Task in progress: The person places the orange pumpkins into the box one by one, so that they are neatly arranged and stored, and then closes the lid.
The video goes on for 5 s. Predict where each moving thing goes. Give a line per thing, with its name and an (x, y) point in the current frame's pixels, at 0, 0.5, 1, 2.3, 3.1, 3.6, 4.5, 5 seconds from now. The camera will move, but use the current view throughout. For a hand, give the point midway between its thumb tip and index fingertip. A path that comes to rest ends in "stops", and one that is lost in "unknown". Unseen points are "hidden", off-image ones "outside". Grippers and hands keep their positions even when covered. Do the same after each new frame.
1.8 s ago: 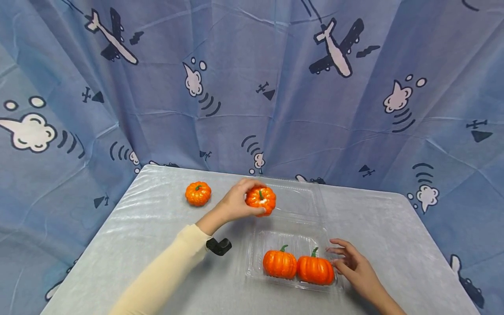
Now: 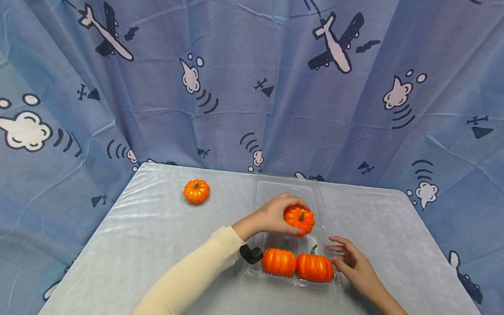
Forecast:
small orange pumpkin: (299, 220) (301, 224) (303, 228) (305, 233) (307, 235) stops
small orange pumpkin: (279, 262) (279, 262) (279, 262) (279, 255) (272, 241) stops
left hand: (312, 221) (312, 219) (314, 224) (315, 232) (317, 235) (320, 235) (311, 224) (292, 227)

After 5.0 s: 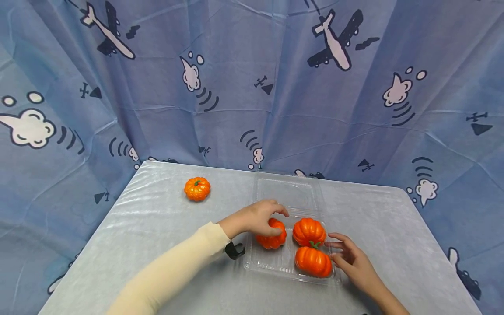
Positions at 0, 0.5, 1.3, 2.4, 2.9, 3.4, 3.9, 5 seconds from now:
small orange pumpkin: (271, 234) (271, 235) (273, 242) (269, 252) (268, 254) (270, 256) (271, 257) (275, 255)
left hand: (292, 223) (287, 228) (288, 240) (287, 249) (282, 249) (285, 256) (286, 256) (290, 254)

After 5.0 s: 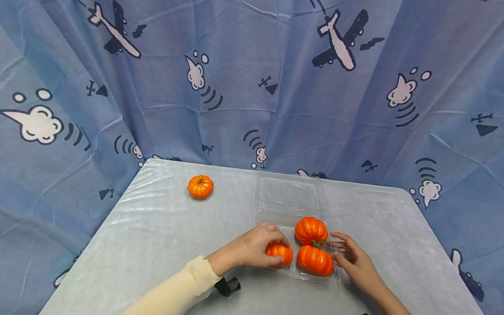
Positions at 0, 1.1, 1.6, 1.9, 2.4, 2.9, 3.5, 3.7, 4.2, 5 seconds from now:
left hand: (292, 252) (288, 244) (279, 229) (273, 218) (258, 198) (234, 178) (210, 173) (208, 174) (207, 178) (207, 182)

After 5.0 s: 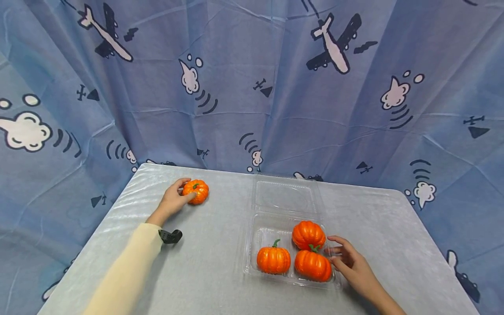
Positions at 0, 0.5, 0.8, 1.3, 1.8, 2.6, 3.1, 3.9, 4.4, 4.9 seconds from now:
small orange pumpkin: (196, 192) (195, 192) (194, 193) (197, 198) (202, 200) (222, 203) (232, 204) (252, 204) (264, 211) (268, 217)
left hand: (202, 186) (201, 187) (201, 188) (203, 193) (209, 195) (228, 199) (238, 201) (260, 201) (272, 209) (278, 216)

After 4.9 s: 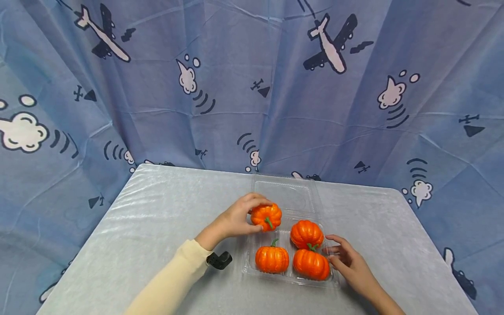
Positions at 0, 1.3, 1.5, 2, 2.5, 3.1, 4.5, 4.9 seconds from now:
small orange pumpkin: (266, 216) (269, 225) (269, 227) stops
left hand: (276, 216) (280, 228) (279, 229) (280, 230) (281, 230) (274, 209) (260, 192) (261, 193)

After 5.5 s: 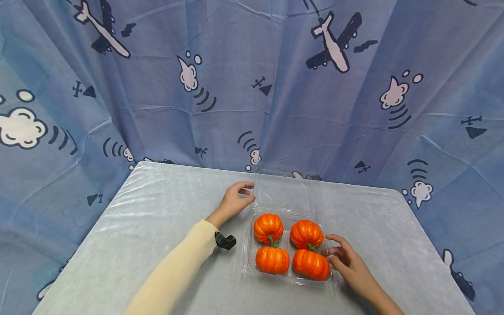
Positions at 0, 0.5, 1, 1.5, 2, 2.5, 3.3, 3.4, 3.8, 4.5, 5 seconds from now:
clear plastic box with hinged lid: (287, 227) (287, 223) (287, 222) (286, 223) (287, 226) (290, 231) (291, 244) (291, 244) stops
left hand: (263, 191) (263, 187) (261, 184) (260, 184) (259, 189) (259, 197) (256, 219) (257, 223) (257, 240) (257, 259) (257, 260)
right hand: (335, 245) (335, 244) (335, 245) (336, 247) (338, 249) (342, 254) (352, 257) (354, 257) (354, 263) (351, 274) (346, 276)

